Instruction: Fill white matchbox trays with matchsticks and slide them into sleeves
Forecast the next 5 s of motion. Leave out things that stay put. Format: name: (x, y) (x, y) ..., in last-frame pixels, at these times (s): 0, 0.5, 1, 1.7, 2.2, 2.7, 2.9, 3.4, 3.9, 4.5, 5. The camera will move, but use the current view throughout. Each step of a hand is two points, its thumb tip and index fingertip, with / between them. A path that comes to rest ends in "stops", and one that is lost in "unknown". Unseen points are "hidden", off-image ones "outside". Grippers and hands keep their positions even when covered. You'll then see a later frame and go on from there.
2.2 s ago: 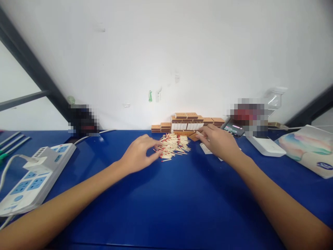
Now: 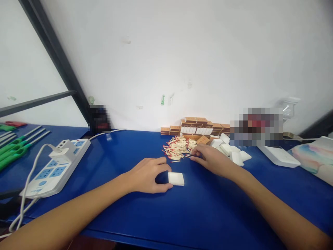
white matchbox tray: (176, 179) (177, 178) (176, 178) (175, 171) (175, 175) (173, 174) (174, 175) (175, 177) (174, 175) (170, 170) (169, 168)
red-tipped matchsticks: hidden hidden (183, 158) (175, 167) (175, 175) (173, 175) (173, 177) (174, 178) (174, 178) hidden hidden
left hand: (172, 186)/(171, 174) (173, 187)/(171, 174) (173, 186)/(170, 175) (170, 177)/(169, 168) (172, 182)/(170, 172) (172, 183)/(170, 173) (172, 183)/(170, 173) (170, 184)/(168, 174) (171, 183)/(168, 174) (167, 177)/(163, 170) (166, 174)/(163, 168)
right hand: (193, 156)/(194, 157) (193, 154)/(195, 157) (188, 158)/(190, 161) (180, 166)/(182, 168) (178, 172)/(178, 175) (178, 174)/(178, 177) (178, 174)/(179, 177) (180, 162)/(181, 164) (181, 162)/(182, 165) (179, 163)/(183, 167) (182, 159)/(184, 164)

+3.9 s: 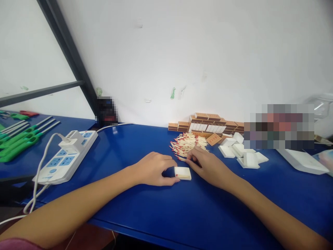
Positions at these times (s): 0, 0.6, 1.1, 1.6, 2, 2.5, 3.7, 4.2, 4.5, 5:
white matchbox tray: (183, 173) (178, 168) (177, 165) (178, 167) (178, 166) (180, 170) (180, 170) (176, 169) stops
red-tipped matchsticks: hidden hidden hidden (188, 163) (190, 163) (181, 170) (180, 171) (177, 169) hidden hidden
left hand: (179, 181)/(176, 172) (174, 174)/(170, 167) (173, 172)/(171, 165) (174, 174)/(169, 167) (174, 173)/(169, 167) (176, 177)/(174, 167) stops
right hand: (189, 160)/(191, 163) (188, 161)/(191, 166) (191, 157)/(193, 162) (193, 163)/(193, 163) (196, 161)/(198, 166) (188, 168)/(190, 172) (188, 171)/(189, 173) (183, 171)/(184, 176) (183, 168)/(181, 172) (183, 172)/(178, 175)

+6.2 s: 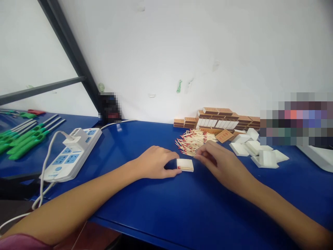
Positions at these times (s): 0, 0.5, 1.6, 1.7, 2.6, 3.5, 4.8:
red-tipped matchsticks: hidden (187, 155) (191, 158) (190, 160) (185, 167) hidden hidden
right hand: (197, 156)/(199, 159) (192, 155)/(193, 158) (200, 155)/(201, 160) (197, 159)/(198, 164) (192, 165)/(192, 168) (197, 156)/(198, 161) (195, 151)/(199, 154)

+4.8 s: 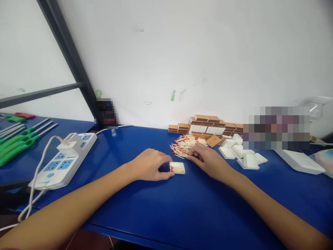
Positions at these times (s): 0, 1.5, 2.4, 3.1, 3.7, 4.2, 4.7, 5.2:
red-tipped matchsticks: hidden hidden hidden hidden hidden (185, 159) (182, 158) (179, 165)
right hand: (189, 155)/(192, 158) (187, 157)/(193, 160) (188, 166)/(188, 170) (174, 140)/(169, 140) (193, 151)/(194, 152) (189, 156)/(192, 160) (186, 158)/(188, 163) (184, 164)/(182, 166)

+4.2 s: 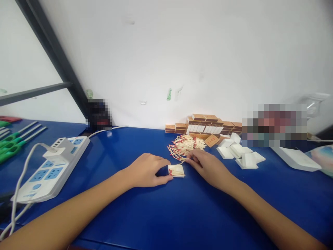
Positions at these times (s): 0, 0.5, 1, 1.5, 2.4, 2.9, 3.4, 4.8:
red-tipped matchsticks: (183, 162) (180, 161) (177, 168) (176, 170) hidden hidden hidden hidden
red-tipped matchstick: hidden hidden hidden hidden hidden (185, 160) (178, 164) hidden
right hand: (188, 158)/(190, 162) (184, 161)/(186, 166) (182, 168)/(180, 170) (181, 172)/(184, 176) (188, 162)/(190, 166) (192, 162)/(195, 165) (184, 171)/(185, 174) outside

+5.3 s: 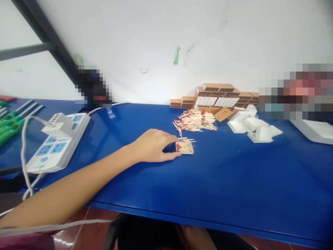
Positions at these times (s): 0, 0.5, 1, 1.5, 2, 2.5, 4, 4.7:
right hand: (173, 235)/(167, 213) (178, 239)/(165, 215) (191, 210)/(196, 222) (189, 137)/(192, 142) (196, 137)/(196, 140) (198, 129)/(198, 130) (192, 141)/(193, 143) (189, 144)/(189, 146)

